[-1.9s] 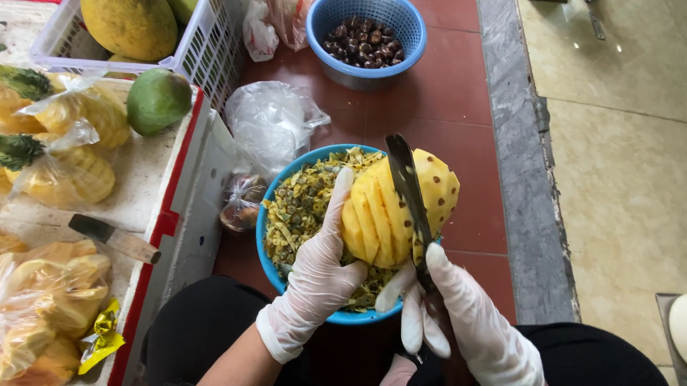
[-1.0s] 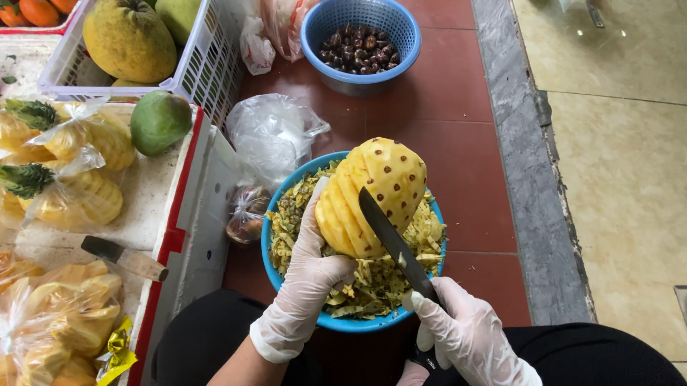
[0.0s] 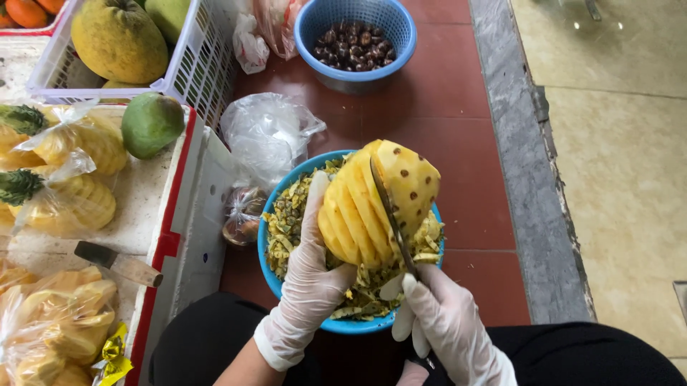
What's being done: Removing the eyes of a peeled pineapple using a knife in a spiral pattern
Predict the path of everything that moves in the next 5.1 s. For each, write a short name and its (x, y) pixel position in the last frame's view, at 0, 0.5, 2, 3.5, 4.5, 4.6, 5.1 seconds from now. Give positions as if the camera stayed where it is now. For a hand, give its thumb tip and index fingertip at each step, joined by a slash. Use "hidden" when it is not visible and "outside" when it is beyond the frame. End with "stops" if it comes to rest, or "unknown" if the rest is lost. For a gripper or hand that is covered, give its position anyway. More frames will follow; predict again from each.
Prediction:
peeled pineapple: (378, 203) (380, 208) (373, 204) (363, 200) (370, 209) (370, 209) (376, 210)
long dark-bladed knife: (397, 231) (429, 244) (456, 236) (381, 247) (406, 255) (403, 250) (466, 237)
left hand: (361, 260)/(313, 180) (351, 284)/(334, 183) (356, 270)/(321, 181) (350, 278)/(330, 192) (347, 282)/(354, 213) (347, 282)/(351, 210) (353, 280)/(339, 196)
right hand: (404, 276)/(393, 294) (453, 283)/(408, 324) (467, 281)/(415, 312) (391, 297)/(382, 302) (434, 295)/(394, 330) (427, 286)/(382, 350) (485, 292)/(413, 326)

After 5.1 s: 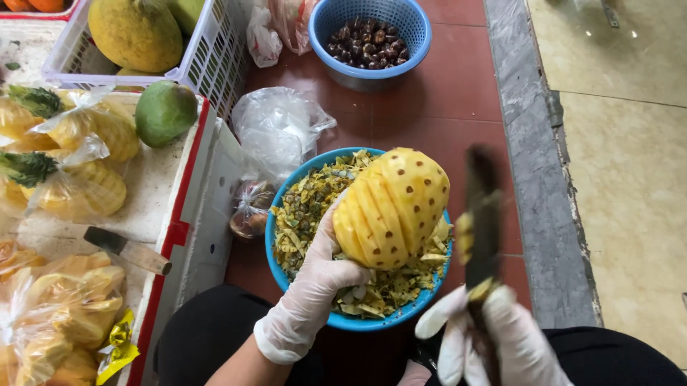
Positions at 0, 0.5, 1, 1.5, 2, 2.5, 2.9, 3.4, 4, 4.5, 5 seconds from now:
peeled pineapple: (391, 208) (388, 201) (377, 196) (369, 191) (372, 193) (369, 190) (364, 189) (381, 201) (383, 205) (385, 207) (379, 197)
long dark-bladed knife: (482, 238) (409, 273) (399, 278) (390, 282) (389, 278) (384, 271) (388, 266) (410, 261) (405, 254) (404, 238) (409, 274)
left hand: (366, 277)/(353, 192) (363, 285)/(345, 185) (359, 273)/(339, 182) (355, 268)/(348, 200) (355, 270)/(349, 204) (357, 267)/(343, 197) (355, 273)/(327, 183) (357, 272)/(360, 216) (360, 277)/(368, 214) (357, 275)/(354, 197) (365, 267)/(330, 178)
right hand: (500, 294)/(423, 326) (420, 318)/(422, 327) (454, 316)/(419, 334) (405, 329)/(402, 332) (403, 322)/(406, 315) (400, 318)/(400, 322) (408, 320)/(387, 341) (431, 303)/(385, 356) (425, 298)/(382, 347) (424, 277)/(375, 337) (423, 321)/(415, 331)

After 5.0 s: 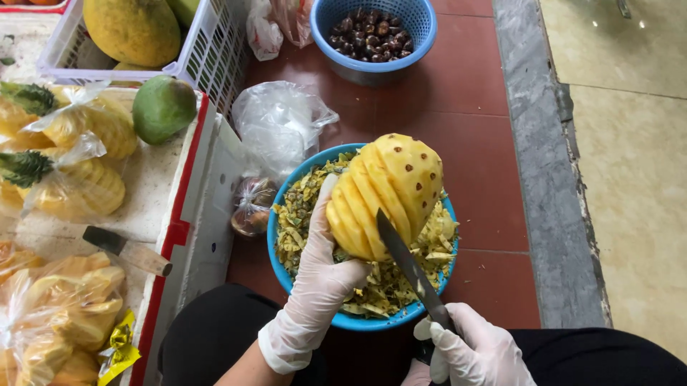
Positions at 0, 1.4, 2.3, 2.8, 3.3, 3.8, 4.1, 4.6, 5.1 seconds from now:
peeled pineapple: (384, 196) (369, 196) (369, 205) (363, 201) (373, 210) (375, 213) (378, 214) (380, 212) (383, 209)
long dark-bladed knife: (414, 274) (385, 287) (388, 282) (385, 266) (419, 275) (419, 277) (415, 273) (398, 256) (437, 285)
left hand: (370, 270)/(334, 177) (360, 262)/(350, 214) (363, 274)/(353, 226) (373, 271)/(341, 202) (363, 273)/(358, 225) (364, 275)/(359, 229) (366, 280)/(361, 225) (366, 279)/(359, 221) (367, 290)/(328, 193)
right hand: (429, 324)/(421, 333) (402, 334)/(405, 342) (404, 330)/(405, 316) (400, 321)/(392, 331) (449, 326)/(405, 320) (443, 321)/(406, 355) (444, 316)/(400, 301) (420, 301)/(376, 356) (456, 320)/(421, 347)

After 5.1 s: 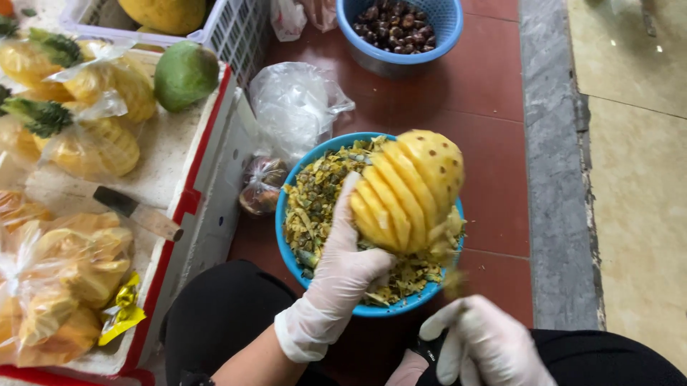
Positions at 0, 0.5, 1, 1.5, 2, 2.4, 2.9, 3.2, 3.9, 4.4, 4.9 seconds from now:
peeled pineapple: (408, 192) (405, 180) (413, 186) (436, 190) (445, 197) (438, 201) (444, 205) (443, 205) (441, 210) (450, 213) (454, 213)
long dark-bladed knife: (451, 273) (422, 278) (416, 263) (502, 283) (436, 291) (436, 281) (441, 289) (440, 286) (485, 280) (479, 280) (473, 264)
left hand: (386, 269)/(352, 172) (397, 251)/(345, 166) (402, 256)/(348, 169) (413, 271)/(405, 209) (416, 265)/(419, 267) (415, 257)/(416, 266) (418, 263)/(424, 273) (421, 269)/(428, 281) (425, 271)/(427, 282) (428, 275)/(438, 278) (434, 278)/(437, 287)
right hand: (469, 307)/(428, 332) (439, 331)/(426, 338) (433, 315)/(418, 325) (532, 357)/(481, 332) (453, 350)/(454, 331) (452, 337)/(453, 314) (453, 344)/(452, 333) (452, 339)/(453, 329) (504, 342)/(446, 375) (498, 340)/(445, 361) (486, 319)/(436, 355)

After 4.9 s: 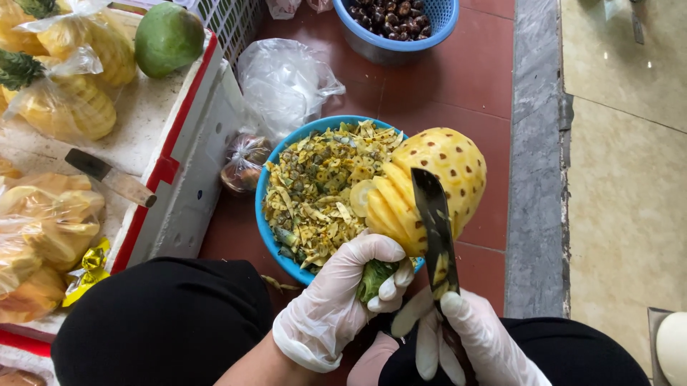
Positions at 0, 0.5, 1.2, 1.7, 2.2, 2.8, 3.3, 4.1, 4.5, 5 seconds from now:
peeled pineapple: (425, 191) (420, 181) (424, 175) (424, 176) (425, 177) (391, 164) (379, 156) (402, 168) (416, 177) (419, 175)
long dark-bladed knife: (439, 241) (432, 279) (429, 265) (459, 271) (444, 269) (430, 258) (414, 260) (411, 268) (415, 266) (435, 277)
left hand: (401, 253)/(403, 263) (401, 254)/(399, 211) (404, 259)/(394, 195) (403, 249)/(396, 201) (400, 248)/(400, 199) (383, 242)/(348, 158) (355, 220)/(366, 227) (371, 239)/(384, 224) (382, 249)/(395, 231) (385, 245)/(400, 205)
right hand: (446, 292)/(398, 329) (438, 336)/(434, 328) (433, 318)/(429, 310) (476, 337)/(431, 323) (466, 330)/(420, 336) (452, 309)/(410, 334) (430, 310)/(409, 301) (426, 315)/(431, 300) (427, 312)/(426, 307) (453, 340)/(435, 309)

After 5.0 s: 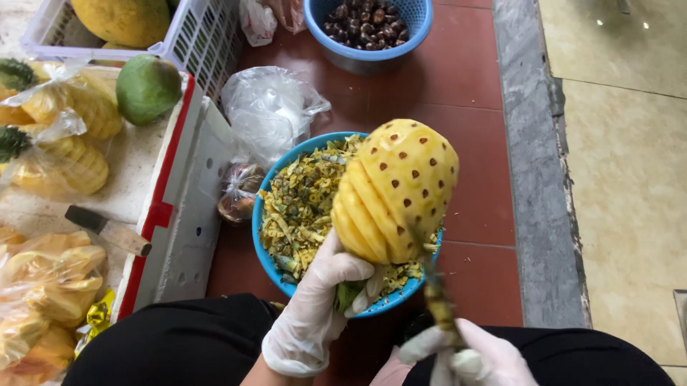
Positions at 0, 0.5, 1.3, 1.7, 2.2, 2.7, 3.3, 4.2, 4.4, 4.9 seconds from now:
peeled pineapple: (395, 191) (404, 199) (412, 200) (392, 191) (374, 184) (392, 193) (405, 206) (394, 196) (395, 202) (385, 199)
long dark-bladed knife: (434, 287) (440, 270) (433, 252) (483, 246) (397, 277) (426, 264) (420, 244) (405, 275) (399, 264) (404, 260)
left hand: (367, 269)/(382, 223) (366, 270)/(391, 248) (376, 271)/(395, 246) (372, 268)/(371, 213) (345, 253)/(363, 257) (358, 262)/(369, 270) (372, 272)/(393, 253) (369, 269)/(377, 248) (370, 274)/(380, 241) (366, 275)/(364, 224)
right hand: (458, 352)/(438, 320) (472, 329)/(427, 331) (453, 303)/(401, 291) (506, 314)/(428, 331) (418, 327)/(410, 318) (451, 314)/(431, 320) (446, 292)/(391, 297) (417, 322)/(423, 313) (415, 316)/(416, 300) (423, 311)/(419, 306)

